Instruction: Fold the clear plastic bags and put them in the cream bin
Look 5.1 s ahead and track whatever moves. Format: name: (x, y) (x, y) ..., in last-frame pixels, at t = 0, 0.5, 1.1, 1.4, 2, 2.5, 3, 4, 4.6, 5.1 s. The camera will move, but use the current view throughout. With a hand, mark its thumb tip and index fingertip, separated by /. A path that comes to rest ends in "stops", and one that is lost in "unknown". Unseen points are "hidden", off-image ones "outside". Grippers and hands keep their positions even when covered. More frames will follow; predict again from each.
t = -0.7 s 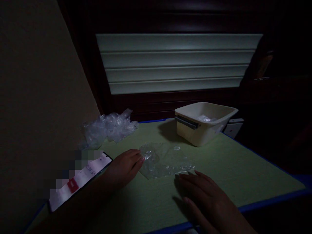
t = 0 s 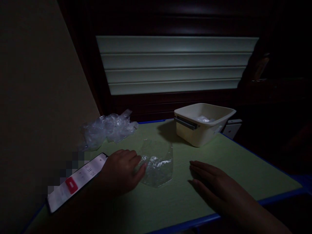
clear plastic bag: (155, 163) (156, 163) (158, 166) (158, 168) (159, 167) (158, 167) (160, 166) (159, 172) (158, 174) (159, 175)
left hand: (144, 165)/(142, 163) (143, 171)/(146, 162) (151, 178)/(146, 171) (141, 162)/(142, 158) (138, 153)/(134, 145) (139, 151)/(135, 141) (140, 150)/(138, 151) (139, 155)/(140, 154) (137, 158)/(141, 161) (137, 157)/(140, 157)
right hand: (193, 182)/(186, 168) (187, 182)/(181, 165) (171, 149)/(171, 153) (162, 143)/(165, 145) (164, 138)/(167, 140) (164, 139)/(167, 139) (166, 137)/(168, 138) (166, 149)/(167, 149) (169, 151)/(166, 152) (170, 149)/(166, 150)

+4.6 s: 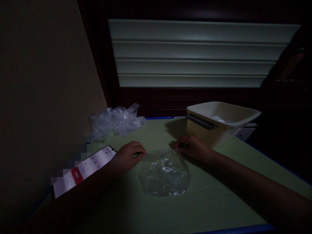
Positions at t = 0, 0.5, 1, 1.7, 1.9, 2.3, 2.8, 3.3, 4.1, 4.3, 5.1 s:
clear plastic bag: (165, 173) (165, 174) (166, 174) (166, 176) (164, 177) (166, 175) (166, 173) (167, 170) (164, 166) stops
left hand: (143, 154)/(147, 157) (143, 152)/(146, 153) (141, 155)/(146, 158) (141, 160)/(148, 161) (142, 160)/(146, 164) (141, 160)/(148, 162) (141, 159)/(147, 162) (145, 156)/(149, 154) (145, 154)/(146, 150) (146, 155)/(147, 151) (146, 157)/(144, 159)
right hand: (177, 150)/(174, 151) (178, 148)/(174, 148) (183, 150)/(175, 154) (165, 149)/(155, 153) (156, 155)/(151, 158) (173, 155)/(170, 157) (184, 149)/(180, 152) (177, 148)/(177, 150) (175, 150)/(175, 148) (176, 155)/(180, 156) (177, 155)/(181, 157)

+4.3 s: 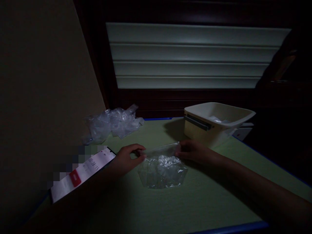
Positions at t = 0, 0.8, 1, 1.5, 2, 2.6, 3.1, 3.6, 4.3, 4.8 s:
clear plastic bag: (163, 167) (162, 167) (161, 167) (161, 169) (162, 171) (158, 171) (158, 171) (152, 170) (153, 170) (163, 170)
left hand: (145, 156)/(145, 152) (144, 158)/(143, 160) (144, 157)/(143, 160) (143, 159)/(145, 161) (143, 161)/(146, 165) (142, 161)/(145, 165) (136, 169)/(142, 175) (139, 168)/(145, 173) (138, 167)/(148, 169) (138, 167)/(147, 170)
right hand: (175, 155)/(178, 156) (176, 156)/(179, 157) (176, 155)/(180, 158) (178, 158)/(179, 158) (181, 156)/(176, 159) (171, 190)/(161, 161) (172, 200)/(162, 163) (157, 176)/(153, 155) (155, 183)/(153, 158) (187, 165)/(179, 158)

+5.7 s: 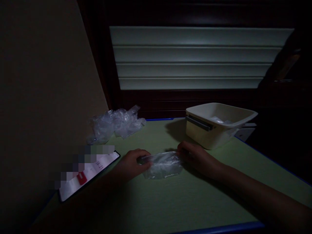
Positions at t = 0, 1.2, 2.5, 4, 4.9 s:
clear plastic bag: (163, 164) (163, 168) (163, 161) (168, 161) (176, 161)
left hand: (150, 164)/(150, 160) (147, 166)/(152, 169) (148, 176)/(156, 164) (155, 178)/(159, 166) (156, 177)/(158, 168)
right hand: (179, 153)/(179, 156) (181, 162)/(176, 164) (175, 184)/(170, 159) (166, 187)/(165, 159) (194, 172)/(194, 154)

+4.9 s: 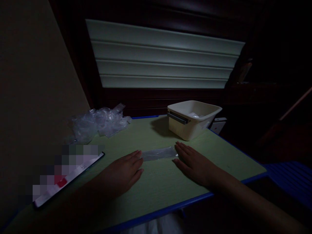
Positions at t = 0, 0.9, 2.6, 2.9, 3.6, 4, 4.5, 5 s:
clear plastic bag: (159, 154) (143, 149) (144, 152) (144, 152) (144, 148) stops
left hand: (141, 170)/(144, 162) (142, 171)/(150, 167) (136, 162)/(145, 162) unknown
right hand: (175, 162)/(175, 146) (152, 165)/(145, 157) (154, 165)/(148, 164) (153, 162)/(149, 164) (156, 160)/(147, 158) (150, 159)/(149, 161) (148, 160)/(150, 160) (150, 155)/(149, 147)

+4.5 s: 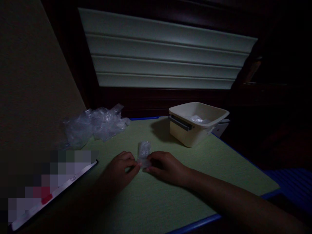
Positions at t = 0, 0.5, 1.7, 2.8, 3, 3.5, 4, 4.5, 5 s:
left hand: (140, 164)/(139, 172) (140, 161)/(136, 170) (139, 165)/(142, 167) (138, 164)/(143, 164) (138, 167)/(142, 163) (135, 163)/(140, 163) (135, 160)/(138, 161) (136, 155)/(137, 157) (135, 153)/(134, 158)
right hand: (146, 171)/(148, 170) (148, 164)/(147, 155) (146, 165)/(142, 165) (145, 170)/(140, 165) (144, 163)/(140, 164) (145, 164)/(140, 163) (145, 160)/(142, 162) (145, 155)/(143, 159) (143, 152)/(145, 156)

